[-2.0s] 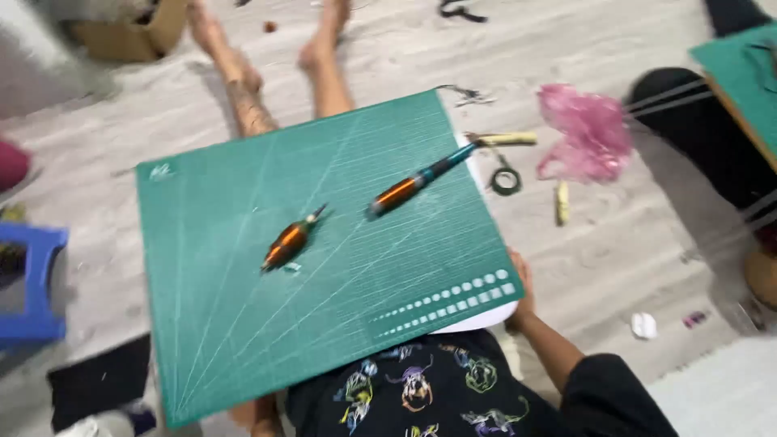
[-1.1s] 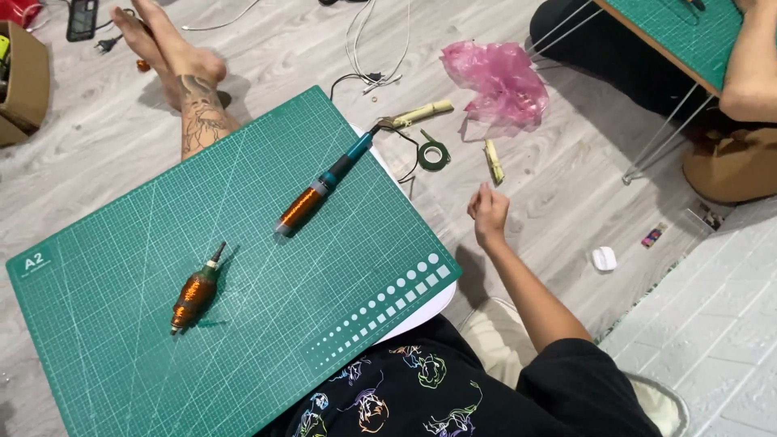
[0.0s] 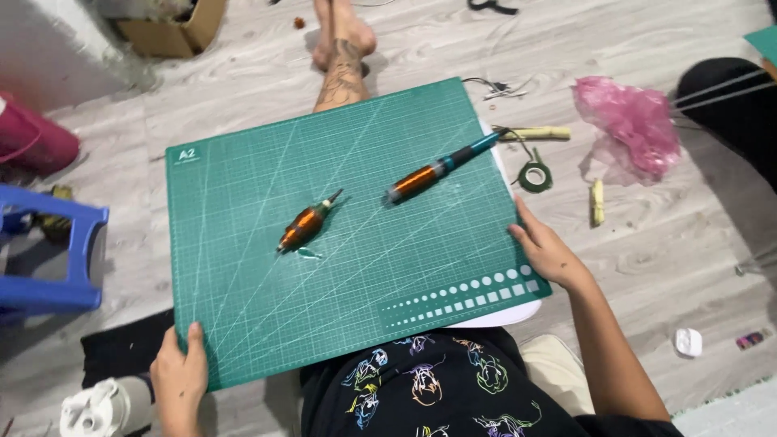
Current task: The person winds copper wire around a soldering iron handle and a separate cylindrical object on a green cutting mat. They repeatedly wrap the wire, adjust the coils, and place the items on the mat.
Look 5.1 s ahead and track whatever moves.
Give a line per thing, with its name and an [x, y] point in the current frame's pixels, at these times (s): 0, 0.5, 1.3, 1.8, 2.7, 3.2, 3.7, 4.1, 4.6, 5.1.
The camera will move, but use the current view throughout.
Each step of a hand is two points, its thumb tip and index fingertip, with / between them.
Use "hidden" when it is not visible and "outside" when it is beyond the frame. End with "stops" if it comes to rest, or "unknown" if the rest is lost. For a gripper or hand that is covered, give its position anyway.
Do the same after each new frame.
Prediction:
short copper wire coil with green tape and metal shaft: [305, 226] [305, 226] [311, 230] [312, 228] [221, 202] [143, 212] [90, 226] [123, 219] [247, 203] [270, 209]
teal soldering iron: [465, 154] [465, 154] [450, 170] [460, 158] [482, 144] [483, 141] [485, 143] [483, 146] [463, 162] [463, 162]
left hand: [193, 328]/[187, 333] [195, 324]/[170, 317] [322, 239]/[303, 225] [322, 237]/[305, 222] [239, 196]/[240, 193] [137, 198]/[152, 196] [91, 213]/[101, 209] [133, 207]/[136, 200] [273, 204]/[257, 179] [296, 211]/[280, 191]
right hand: [514, 228]/[515, 194] [519, 232]/[523, 195] [442, 197]/[428, 160] [436, 192]/[427, 171] [437, 185]/[430, 167] [443, 178]/[434, 163] [449, 178]/[433, 163] [452, 179]/[434, 156] [359, 194]/[342, 154] [327, 222]/[338, 221]

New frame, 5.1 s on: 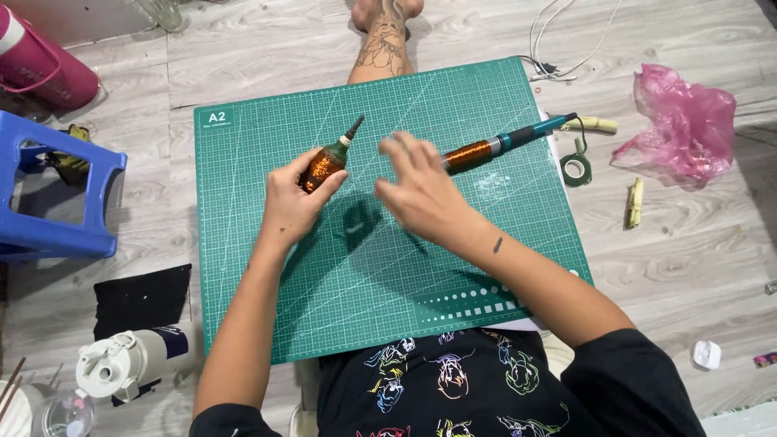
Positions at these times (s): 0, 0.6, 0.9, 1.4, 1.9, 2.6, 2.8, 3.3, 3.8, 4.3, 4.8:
short copper wire coil with green tape and metal shaft: [323, 169] [342, 191] [360, 204] [375, 218] [342, 193] [376, 212] [352, 194] [382, 213] [359, 192] [393, 217] [353, 192]
left hand: [346, 174]/[330, 150] [353, 209]/[347, 184] [366, 225]/[354, 192] [379, 236]/[368, 205] [348, 210]/[335, 181] [378, 227]/[368, 204] [358, 210]/[342, 186] [374, 228]/[376, 200] [366, 207]/[348, 189] [386, 229]/[385, 212] [356, 207]/[342, 189]
right hand: [377, 188]/[388, 189] [394, 214]/[374, 223] [394, 202]/[374, 210] [384, 183]/[378, 193] [371, 227]/[370, 227] [391, 198]/[384, 205] [383, 218]/[373, 216] [398, 189]/[396, 195] [393, 214]/[385, 214] [401, 179]/[393, 189] [385, 225]/[377, 223]

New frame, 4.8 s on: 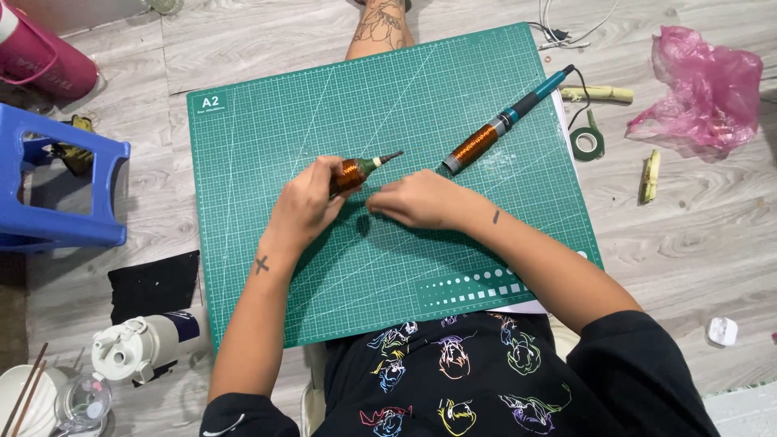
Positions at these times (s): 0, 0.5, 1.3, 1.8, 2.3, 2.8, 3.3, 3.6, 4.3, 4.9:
short copper wire coil with green tape and metal shaft: [347, 175] [393, 206] [371, 187] [370, 186] [370, 186] [381, 191] [368, 182] [396, 208] [360, 175] [370, 181]
left hand: [352, 190]/[335, 173] [390, 208]/[386, 195] [367, 199]/[361, 183] [372, 200]/[357, 189] [369, 197]/[363, 183] [380, 205]/[368, 198] [361, 196]/[355, 182] [390, 218]/[385, 204] [353, 193]/[349, 172] [373, 193]/[356, 187]
right hand: [381, 208]/[374, 206] [397, 160]/[389, 170] [384, 178]/[381, 183] [397, 182]/[396, 190] [387, 182]/[381, 187] [398, 180]/[393, 185] [384, 195]/[383, 196] [395, 165]/[391, 171] [386, 195]/[384, 198] [400, 175]/[400, 180]

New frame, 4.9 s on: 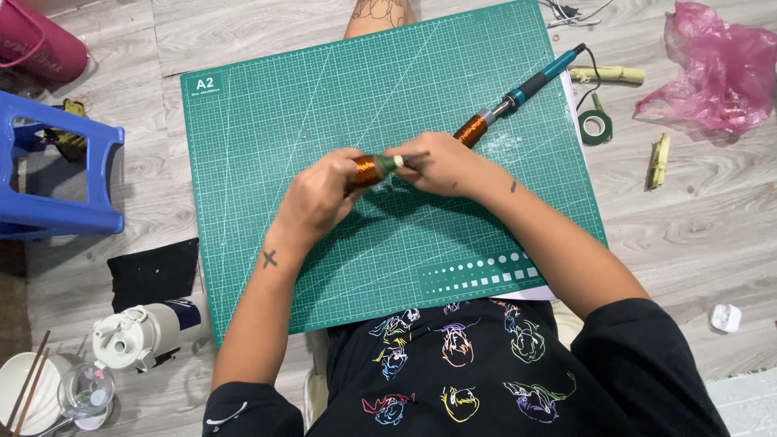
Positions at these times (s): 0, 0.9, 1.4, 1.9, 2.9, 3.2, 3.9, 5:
short copper wire coil with green tape and metal shaft: [365, 170] [389, 187] [361, 173] [348, 158] [201, 121] [164, 120] [290, 151] [316, 138]
gray cylindrical spool of copper wire: [470, 132] [470, 132] [470, 132] [439, 152] [468, 106] [460, 89] [457, 101] [457, 101]
teal soldering iron: [537, 83] [537, 83] [537, 83] [531, 83] [575, 81] [562, 63] [521, 69] [521, 69]
left hand: [368, 182]/[351, 176] [383, 188]/[390, 162] [375, 183]/[367, 152] [376, 167]/[355, 142] [225, 103]/[207, 97] [189, 101]/[166, 97] [324, 163]/[301, 125] [343, 152]/[322, 119]
right hand: [396, 163]/[396, 169] [395, 151]/[389, 162] [415, 135]/[416, 136] [474, 147]/[461, 103] [500, 108]/[497, 104] [492, 91]/[486, 76] [385, 163]/[369, 107] [387, 185]/[364, 150]

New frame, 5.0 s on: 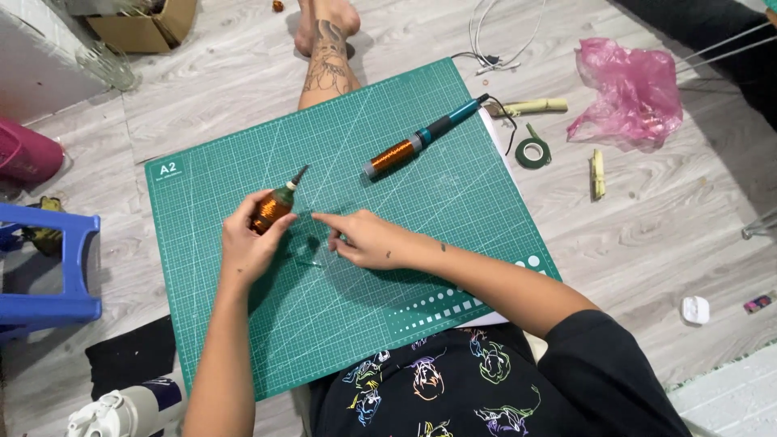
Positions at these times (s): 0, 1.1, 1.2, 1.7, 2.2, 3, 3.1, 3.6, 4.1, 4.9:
short copper wire coil with green tape and metal shaft: [272, 209] [271, 213] [272, 213] [291, 218] [349, 246] [296, 216] [296, 216] [306, 225] [338, 231] [309, 208]
left hand: [298, 218]/[276, 192] [297, 220]/[277, 195] [297, 220]/[277, 195] [302, 234]/[292, 204] [347, 262]/[343, 234] [317, 220]/[285, 203] [316, 223]/[287, 206] [313, 237]/[297, 211] [334, 242]/[326, 230] [322, 220]/[303, 203]
right hand: [339, 242]/[315, 213] [331, 242]/[331, 245] [331, 242]/[333, 246] [331, 241]/[322, 241] [347, 204]/[339, 206] [339, 230]/[331, 228] [338, 232]/[330, 231] [328, 227]/[329, 225] [343, 208]/[337, 209] [340, 216]/[338, 214]

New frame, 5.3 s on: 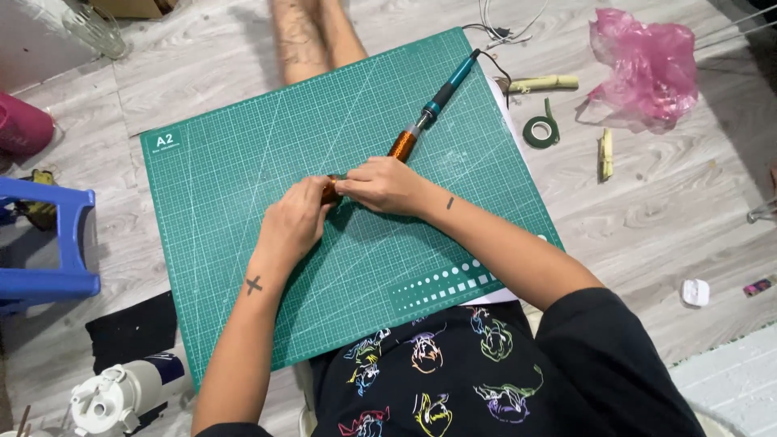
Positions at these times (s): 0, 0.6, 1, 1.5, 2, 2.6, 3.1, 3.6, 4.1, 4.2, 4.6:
short copper wire coil with green tape and metal shaft: [330, 189] [341, 211] [302, 179] [289, 178] [284, 175] [53, 199] [231, 191] [297, 195] [289, 184] [289, 184] [296, 187]
gray cylindrical spool of copper wire: [402, 147] [402, 147] [402, 147] [402, 147] [384, 155] [406, 128] [410, 144] stops
teal soldering iron: [444, 92] [444, 92] [444, 92] [444, 92] [453, 91] [483, 81] [461, 93] stops
left hand: [328, 206]/[327, 181] [328, 209]/[340, 189] [322, 188]/[302, 158] [304, 180]/[288, 154] [299, 173]/[284, 150] [64, 188]/[51, 179] [260, 191]/[228, 157] [316, 204]/[302, 167] [306, 191]/[292, 160] [303, 194]/[291, 161] [307, 197]/[297, 164]
right hand: [341, 190]/[340, 189] [343, 177]/[337, 170] [347, 176]/[349, 174] [415, 160]/[407, 110] [412, 140]/[400, 123] [440, 117]/[428, 102] [363, 146]/[339, 111] [327, 214]/[331, 205] [330, 212]/[331, 214] stops

